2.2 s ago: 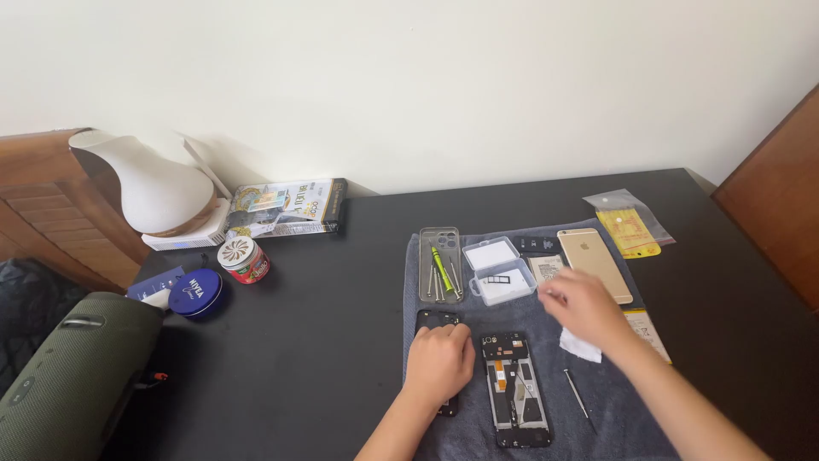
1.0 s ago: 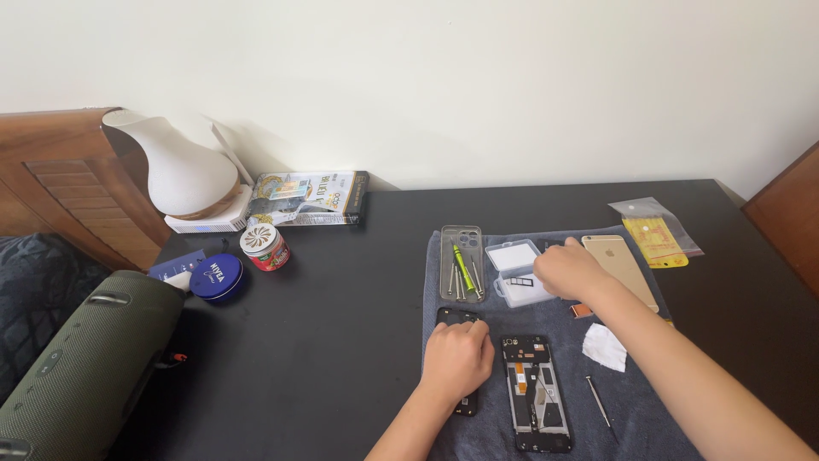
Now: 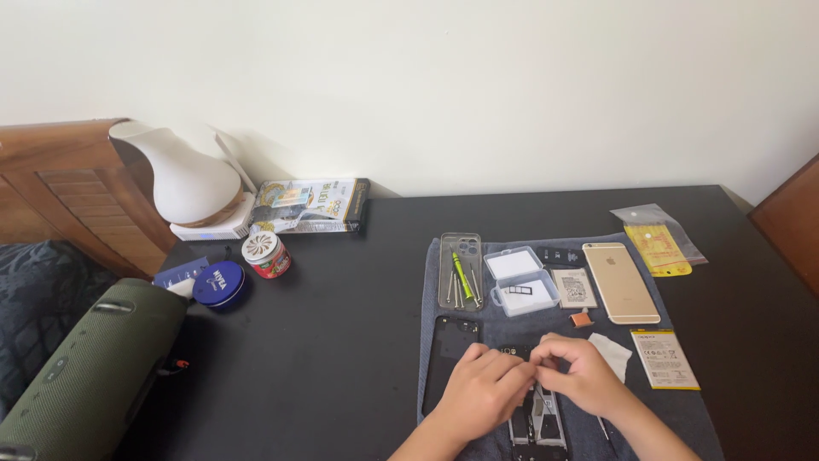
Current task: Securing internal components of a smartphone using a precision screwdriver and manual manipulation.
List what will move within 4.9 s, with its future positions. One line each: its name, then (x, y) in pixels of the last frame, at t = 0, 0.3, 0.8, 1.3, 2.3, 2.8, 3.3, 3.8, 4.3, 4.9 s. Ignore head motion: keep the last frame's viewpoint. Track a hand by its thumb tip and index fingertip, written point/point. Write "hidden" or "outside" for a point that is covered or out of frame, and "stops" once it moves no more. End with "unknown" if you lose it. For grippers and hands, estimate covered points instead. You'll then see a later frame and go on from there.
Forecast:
silver precision screwdriver: (601, 425) (601, 425) (601, 425) (601, 406) (569, 338) (566, 342) (563, 345) (563, 347) (558, 350) (509, 338)
left hand: (530, 373)/(531, 369) (534, 376)/(535, 375) (494, 348)/(498, 350) (488, 340)/(493, 338) (513, 357)/(519, 351) (522, 368)/(526, 357) (524, 369)/(527, 357) (523, 368)/(528, 358) (520, 366)/(532, 357) (495, 353)/(505, 333)
right hand: (535, 372)/(535, 374) (536, 377)/(535, 384) (571, 357)/(591, 364) (584, 407)/(587, 391) (553, 347)/(553, 323) (558, 348)/(574, 336) (559, 349)/(575, 337) (559, 351)/(573, 338) (553, 357)/(568, 344) (512, 330)/(509, 322)

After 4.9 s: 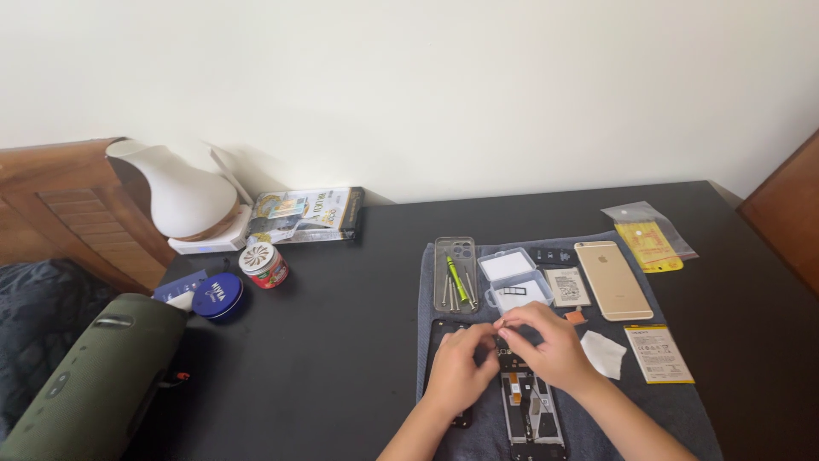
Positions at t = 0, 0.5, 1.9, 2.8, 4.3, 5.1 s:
left hand: (490, 355)/(499, 334) (496, 350)/(503, 332) (508, 378)/(497, 318) (490, 360)/(492, 329) (500, 362)/(492, 351) (500, 362)/(491, 352)

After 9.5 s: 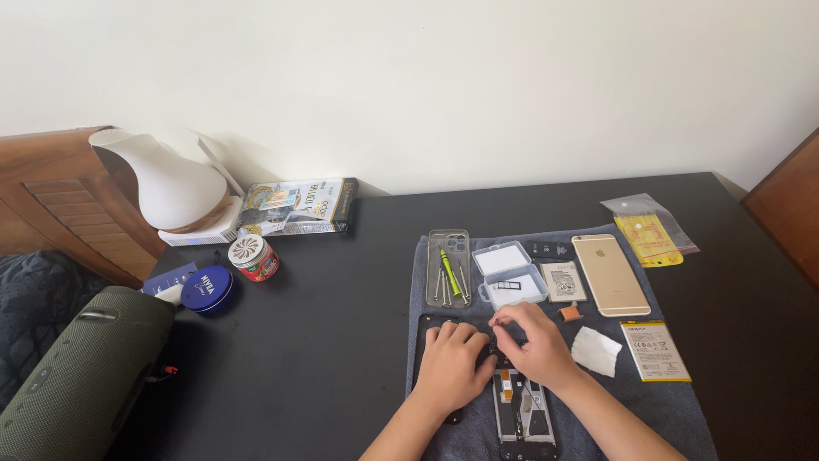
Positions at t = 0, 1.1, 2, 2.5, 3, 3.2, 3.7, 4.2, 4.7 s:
silver precision screwdriver: (495, 337) (495, 338) (496, 337) (495, 337) (496, 337) (496, 337) (496, 337) (536, 296) (572, 308)
right hand: (498, 328)/(494, 320) (495, 330)/(494, 319) (499, 328)/(494, 320) (497, 329)/(494, 320) (496, 330)/(495, 321) (496, 330)/(495, 321) (497, 330)/(495, 321) (534, 297)/(546, 280) (570, 316)/(580, 295)

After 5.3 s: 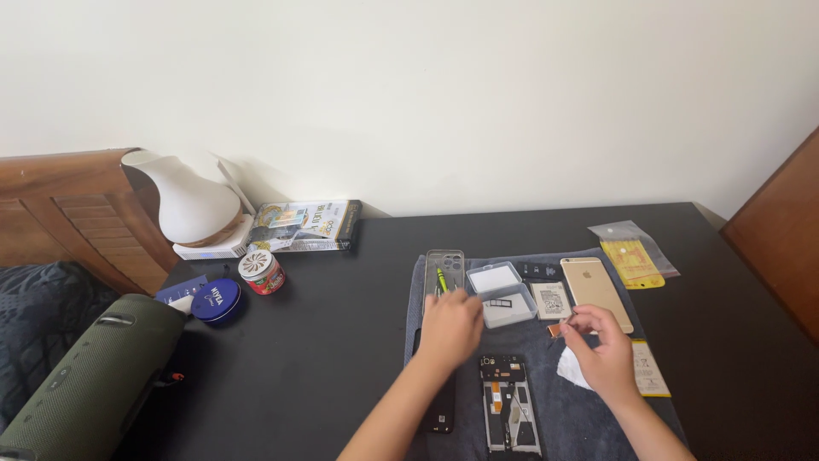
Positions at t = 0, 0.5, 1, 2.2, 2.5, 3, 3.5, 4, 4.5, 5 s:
left hand: (477, 311)/(473, 316) (478, 299)/(482, 301) (484, 303)/(490, 305) (479, 292)/(486, 295) (479, 295)/(486, 300) (478, 295)/(484, 300) (475, 294)/(482, 300) (481, 297)/(487, 302) (493, 297)/(493, 308) (489, 293)/(491, 298)
right hand: (564, 330)/(572, 311) (557, 332)/(563, 315) (555, 332)/(561, 314) (553, 332)/(558, 316) (552, 333)/(557, 316) (553, 333)/(557, 316) (553, 333)/(555, 316) (552, 333)/(556, 316) (553, 333)/(556, 316) (549, 338)/(550, 321)

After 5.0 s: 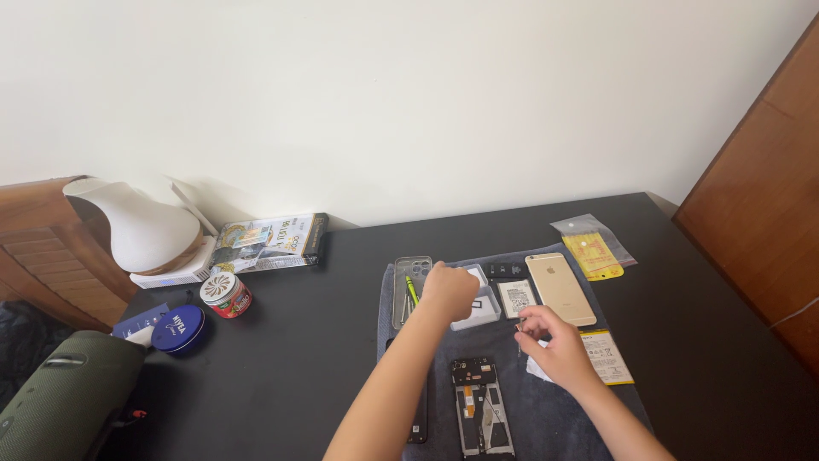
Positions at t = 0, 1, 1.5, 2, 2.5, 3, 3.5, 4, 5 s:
silver precision screwdriver: (521, 329) (520, 379) (520, 382) (520, 382) (520, 382) (520, 382) (520, 382) (522, 384) (521, 358)
left hand: (458, 297)/(460, 302) (441, 364)/(437, 369) (402, 349)/(393, 358) (385, 352)/(378, 369) (389, 345)/(377, 360) (444, 374)/(433, 372) (426, 369)/(436, 371) (434, 360)/(432, 371) (446, 368)/(458, 365)
right hand: (518, 337)/(518, 320) (509, 370)/(507, 360) (523, 346)/(524, 350) (507, 353)/(527, 367) (511, 353)/(533, 369) (510, 356)/(529, 370) (510, 355)/(529, 369) (506, 368)/(515, 366) (520, 352)/(512, 340)

